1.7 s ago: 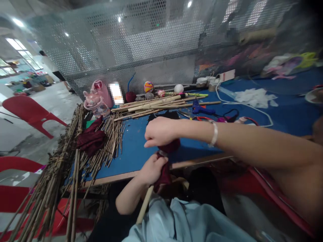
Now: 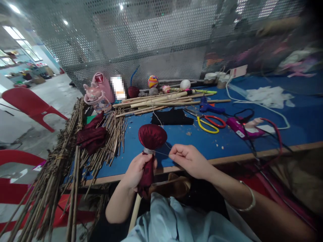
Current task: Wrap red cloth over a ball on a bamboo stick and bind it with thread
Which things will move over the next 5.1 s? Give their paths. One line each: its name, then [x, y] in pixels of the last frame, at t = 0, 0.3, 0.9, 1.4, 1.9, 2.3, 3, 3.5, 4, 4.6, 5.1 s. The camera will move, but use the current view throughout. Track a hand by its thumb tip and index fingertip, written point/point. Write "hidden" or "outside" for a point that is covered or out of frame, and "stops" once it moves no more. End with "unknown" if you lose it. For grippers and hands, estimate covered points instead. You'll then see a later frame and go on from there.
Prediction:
red cloth-wrapped ball on bamboo stick: [150, 148] [172, 167] [150, 146] [150, 148] [153, 149] [152, 149] [165, 157] [148, 144] [153, 144] [159, 145] [157, 144]
thin gray thread: [164, 153] [162, 125] [169, 127] [160, 122] [168, 132] [172, 131] [163, 120] [173, 115] [160, 116] [169, 117] [172, 117]
left hand: [153, 154]/[153, 160] [174, 178]/[173, 182] [153, 151]/[153, 158] [152, 153]/[154, 161] [157, 156]/[157, 162] [154, 156]/[154, 160] [165, 165]/[165, 168] [153, 153]/[153, 159] unknown
right hand: [169, 155]/[172, 161] [167, 155]/[169, 155] [164, 155]/[164, 160] [165, 149]/[164, 152] [172, 149]/[169, 152] [170, 153]/[168, 158] [163, 148]/[166, 148] [162, 144]/[162, 147] [159, 149]/[162, 150] [166, 147]/[164, 126] [166, 144]/[168, 128]

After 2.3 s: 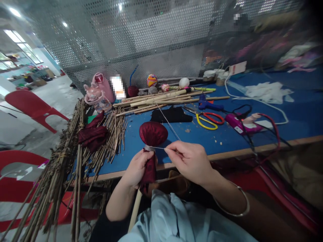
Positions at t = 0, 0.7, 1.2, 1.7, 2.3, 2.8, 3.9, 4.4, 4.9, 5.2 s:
red cloth-wrapped ball on bamboo stick: [151, 145] [163, 152] [147, 141] [152, 141] [158, 141] [156, 141] [158, 163] [159, 153] [160, 143] [156, 139]
thin gray thread: [171, 127] [162, 118] [171, 112] [159, 113] [167, 114] [171, 114] [169, 113] [165, 143] [167, 113] [170, 117]
left hand: [153, 151]/[153, 156] [163, 160]/[164, 163] [152, 149]/[152, 155] unknown
right hand: [168, 149]/[167, 153] [162, 144]/[165, 145] [160, 140]/[160, 143] [157, 145]/[160, 146] [164, 143]/[162, 123] [164, 141]/[166, 125] [153, 140]/[151, 139] [166, 144]/[171, 151] [171, 141]/[169, 121] [166, 146]/[166, 126]

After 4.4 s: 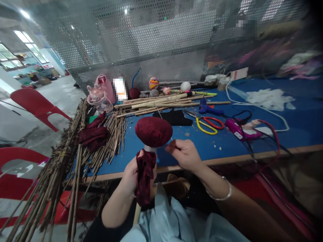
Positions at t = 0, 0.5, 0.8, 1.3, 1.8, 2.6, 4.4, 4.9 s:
red cloth-wrapped ball on bamboo stick: [157, 156] [159, 146] [154, 142] [153, 149] [158, 149] [155, 150] [145, 139] [156, 133]
thin gray thread: [164, 147] [166, 117] [168, 121] [169, 125] [167, 122] [168, 124] [169, 117] hidden
right hand: [164, 147]/[170, 154] [169, 144]/[169, 125] [165, 149]/[165, 130] [160, 151]/[161, 133] [165, 146]/[162, 132] [163, 148]/[162, 132] [159, 146]/[158, 147] [160, 132]/[165, 117]

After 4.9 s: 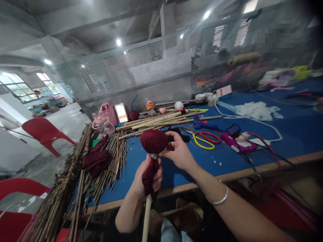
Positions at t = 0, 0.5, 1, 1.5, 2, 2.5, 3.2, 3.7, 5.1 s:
red cloth-wrapped ball on bamboo stick: [154, 153] [124, 70] [110, 52] [149, 173] [147, 177] [147, 176] [149, 174] [149, 174] [146, 180]
right hand: [158, 152]/[161, 137] [132, 62]/[117, 44] [111, 44]/[121, 24] [140, 177]/[124, 169] [145, 173]/[138, 159] [144, 173]/[136, 161] [147, 170]/[141, 159] [147, 171]/[141, 159] [135, 169]/[139, 167]

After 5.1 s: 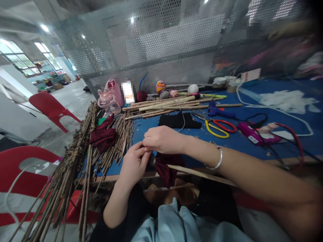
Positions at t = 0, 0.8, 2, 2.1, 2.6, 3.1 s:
red cloth-wrapped ball on bamboo stick: [154, 160] [164, 162] [162, 145] [162, 146] [173, 128] hidden
scissors with red and yellow handles: [215, 126] [215, 126] [235, 169] [245, 175] [222, 190] [259, 202]
thin gray thread: [184, 122] [170, 130] [174, 123] stops
left hand: [149, 151]/[155, 152] [158, 151]/[162, 152] [157, 127]/[155, 122] [160, 131]/[150, 124] [174, 124]/[170, 114] unknown
right hand: [145, 149]/[148, 147] [164, 146]/[165, 154] [227, 176]/[216, 160] [230, 179]/[226, 163] [213, 191]/[208, 175] [239, 198]/[242, 185]

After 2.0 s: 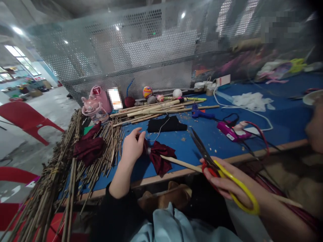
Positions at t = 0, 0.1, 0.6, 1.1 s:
red cloth-wrapped ball on bamboo stick: [151, 151] [151, 151] [161, 133] hidden
scissors with red and yellow handles: [216, 168] [225, 172] [210, 190] [241, 197]
left hand: [145, 133]/[143, 128] [148, 137]/[138, 131] [161, 128]/[157, 119] unknown
right hand: [210, 175]/[201, 160] [213, 177]/[210, 162] [201, 191]/[196, 175] [223, 194]/[225, 180]

